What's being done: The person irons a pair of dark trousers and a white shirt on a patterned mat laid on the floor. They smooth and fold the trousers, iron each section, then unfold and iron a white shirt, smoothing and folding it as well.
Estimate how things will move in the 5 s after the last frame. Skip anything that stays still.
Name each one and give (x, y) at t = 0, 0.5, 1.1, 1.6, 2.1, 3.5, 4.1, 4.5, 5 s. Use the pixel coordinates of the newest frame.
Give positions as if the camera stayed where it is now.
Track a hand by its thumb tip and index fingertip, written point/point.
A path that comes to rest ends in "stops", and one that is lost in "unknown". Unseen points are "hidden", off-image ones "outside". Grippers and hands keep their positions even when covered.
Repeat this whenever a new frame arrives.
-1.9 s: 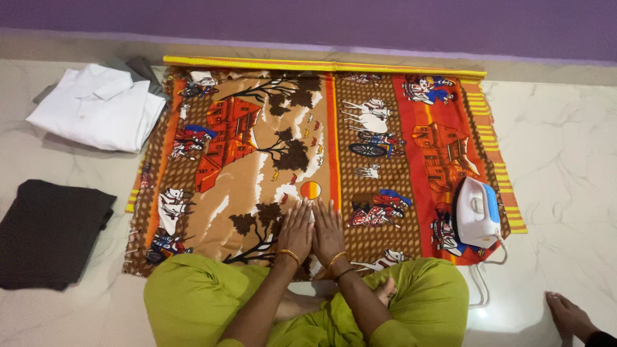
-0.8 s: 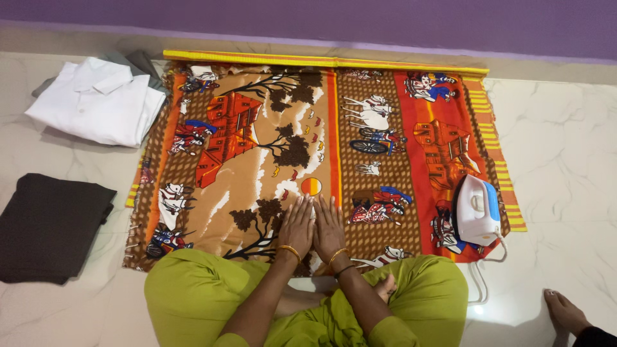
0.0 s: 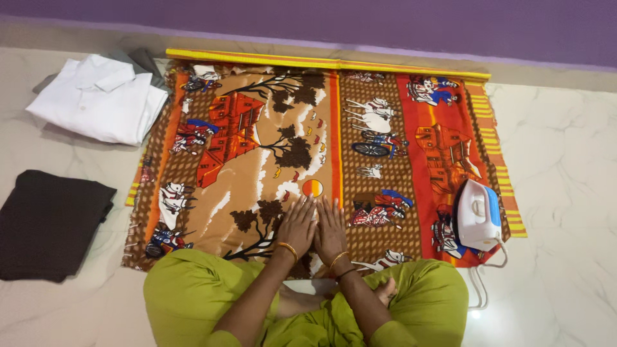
dark grey trousers: (52, 227) (52, 227) (36, 214) (18, 185) (255, 144) (360, 205) (330, 235) (378, 205) (358, 251)
left hand: (316, 220)/(314, 199) (214, 189)/(207, 169) (85, 226)/(59, 212) outside (202, 140)/(197, 134) (360, 227)/(347, 189) (312, 248)/(301, 231) (334, 197)/(334, 145) (330, 234)/(353, 222)
right hand: (316, 226)/(320, 200) (331, 225)/(340, 202) (329, 237)/(330, 203) (331, 240)/(332, 206) (355, 208)/(360, 199) (385, 213)/(380, 190) (366, 280)/(366, 259) (413, 220)/(415, 207) (371, 280)/(381, 245)

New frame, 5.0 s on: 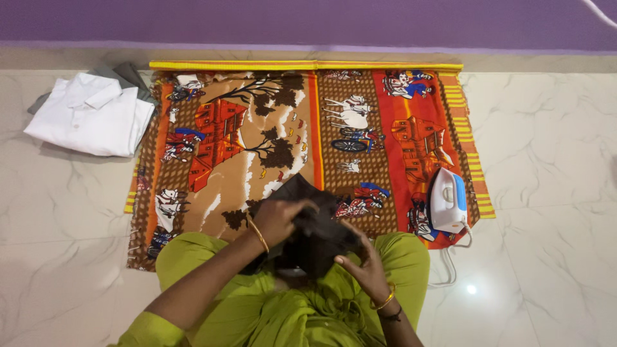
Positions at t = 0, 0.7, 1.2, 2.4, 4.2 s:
dark grey trousers: (308, 231) (265, 134) (261, 39) (285, 166) (266, 147)
left hand: (294, 220)/(315, 207) (205, 73)/(204, 51) (128, 13)/(139, 17) (175, 145)/(177, 140) (173, 157)/(160, 154)
right hand: (333, 260)/(343, 228) (339, 184)/(338, 169) (471, 59)/(467, 35) (380, 161)/(408, 164) (415, 158)/(424, 154)

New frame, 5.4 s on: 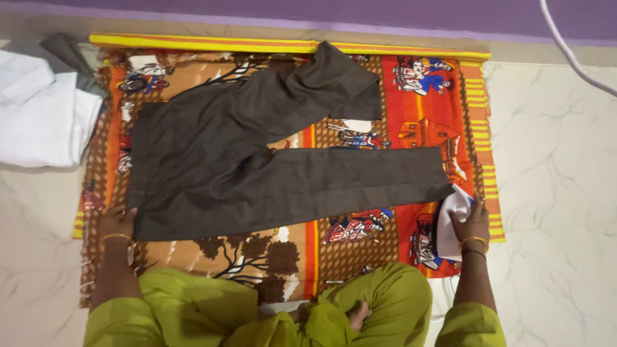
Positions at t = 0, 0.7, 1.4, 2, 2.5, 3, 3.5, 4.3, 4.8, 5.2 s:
dark grey trousers: (258, 159) (260, 159) (263, 164) (259, 168) (247, 165) (255, 158) stops
white and blue iron: (455, 222) (484, 264) (488, 266) (483, 267) (446, 227) (240, 227) (192, 220) (229, 217) (317, 215) (338, 211)
left hand: (142, 204)/(127, 200) (146, 215)/(129, 216) (139, 216)/(131, 219) (132, 226)/(126, 224) (129, 230)/(120, 224) (145, 217)/(128, 217) (143, 214)/(140, 215) (134, 219)/(130, 220) (131, 226)/(113, 222) (268, 218)/(259, 189)
right hand: (451, 211)/(480, 194) (494, 251)/(524, 240) (457, 194)/(464, 180) (482, 255)/(506, 239) (448, 234)/(463, 206) (261, 223)/(237, 200) (198, 217)/(182, 195) (237, 208)/(227, 189) (321, 204)/(322, 182) (341, 201)/(343, 179)

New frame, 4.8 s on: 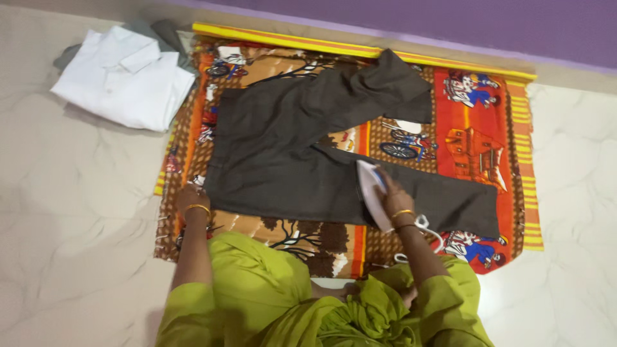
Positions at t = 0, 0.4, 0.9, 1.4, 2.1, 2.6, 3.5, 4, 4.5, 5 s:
dark grey trousers: (308, 152) (308, 152) (308, 152) (308, 152) (308, 152) (308, 152) (320, 147) (334, 142) (339, 152) (333, 151)
white and blue iron: (375, 194) (391, 192) (451, 195) (486, 204) (524, 243) (523, 249) (530, 240) stops
left hand: (205, 190)/(191, 184) (324, 196)/(319, 169) (328, 200)/(327, 178) (328, 197)/(328, 176) (328, 197)/(329, 175) (282, 185)/(283, 164) (257, 165)/(233, 147) (254, 166)/(233, 147) stops
right hand: (374, 188)/(378, 168) (394, 187)/(398, 167) (460, 187)/(475, 171) (497, 197)/(509, 181) (536, 237)/(551, 222) (517, 223)/(533, 205) (406, 81)/(425, 68) (425, 157)/(461, 136) (431, 125)/(427, 127) (393, 122)/(388, 115)

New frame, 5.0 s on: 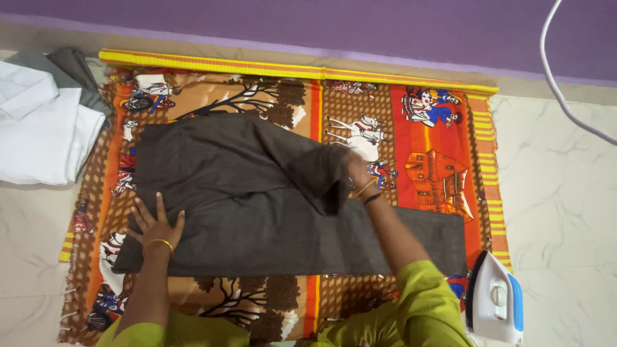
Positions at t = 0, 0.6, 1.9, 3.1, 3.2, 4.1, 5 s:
dark grey trousers: (280, 193) (286, 197) (293, 202) (284, 185) stops
white and blue iron: (496, 300) (496, 300) (496, 300) (496, 300) (496, 300) (471, 280) (269, 182)
left hand: (184, 212)/(157, 193) (183, 210)/(155, 194) (180, 147)/(149, 131) (242, 195)/(241, 168) (238, 197)/(234, 170) (125, 225)/(89, 216) (194, 217)/(171, 200)
right hand: (347, 155)/(342, 147) (427, 179)/(454, 175) (438, 178)/(480, 176) (367, 180)/(374, 160) (343, 201)/(350, 178) (465, 270)/(483, 251) (275, 172)/(270, 142)

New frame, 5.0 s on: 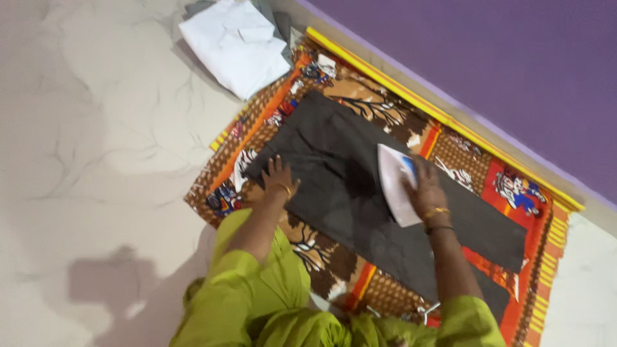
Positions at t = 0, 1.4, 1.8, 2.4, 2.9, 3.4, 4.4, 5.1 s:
white and blue iron: (398, 184) (334, 138) (328, 116) (336, 119) (362, 151) (347, 121) (399, 167) (464, 212)
left hand: (298, 183)/(289, 162) (310, 174)/(298, 176) (313, 173)/(299, 180) (309, 175)/(295, 182) (310, 178)/(295, 185) (306, 178)/(295, 174) (354, 185)/(353, 163) (345, 190)/(349, 171)
right hand: (403, 180)/(414, 157) (337, 138)/(336, 120) (332, 115)/(337, 96) (340, 117)/(341, 99) (366, 148)/(371, 131) (352, 119)/(355, 101) (401, 167)/(412, 150) (464, 207)/(481, 196)

